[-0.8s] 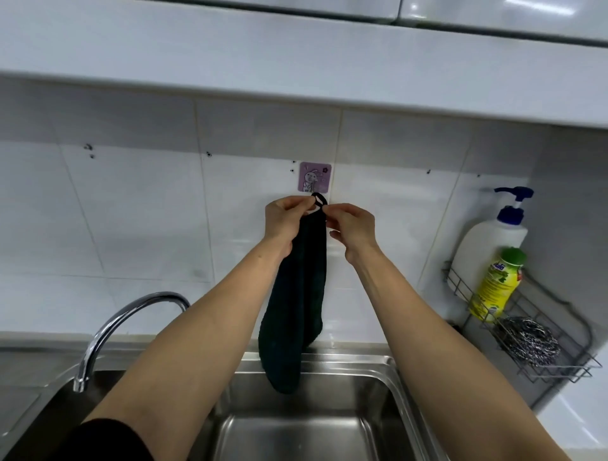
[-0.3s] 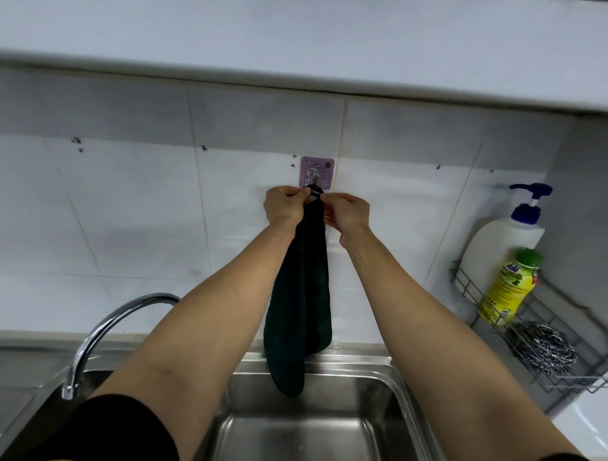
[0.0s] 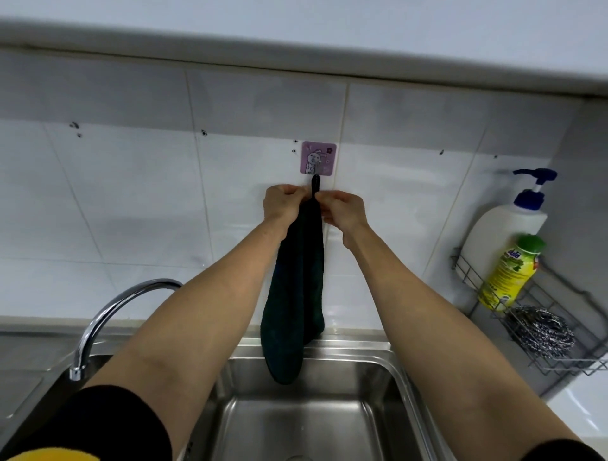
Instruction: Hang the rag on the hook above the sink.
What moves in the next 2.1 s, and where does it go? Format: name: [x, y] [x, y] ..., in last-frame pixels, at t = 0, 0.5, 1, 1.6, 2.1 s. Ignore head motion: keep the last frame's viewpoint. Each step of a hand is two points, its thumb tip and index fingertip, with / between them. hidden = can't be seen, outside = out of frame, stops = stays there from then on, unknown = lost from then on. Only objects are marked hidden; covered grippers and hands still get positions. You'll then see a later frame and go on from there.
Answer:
dark green rag: [295, 287] [293, 296] [302, 301] [301, 291] [300, 291]
left hand: [308, 188]/[307, 193] [275, 279]/[276, 282] [234, 289]/[228, 293] [245, 259]/[239, 266] [249, 264]/[236, 266]
right hand: [319, 195]/[315, 195] [319, 280]/[318, 274] [359, 314]/[365, 310] [354, 286]/[354, 285] [347, 283]/[348, 280]

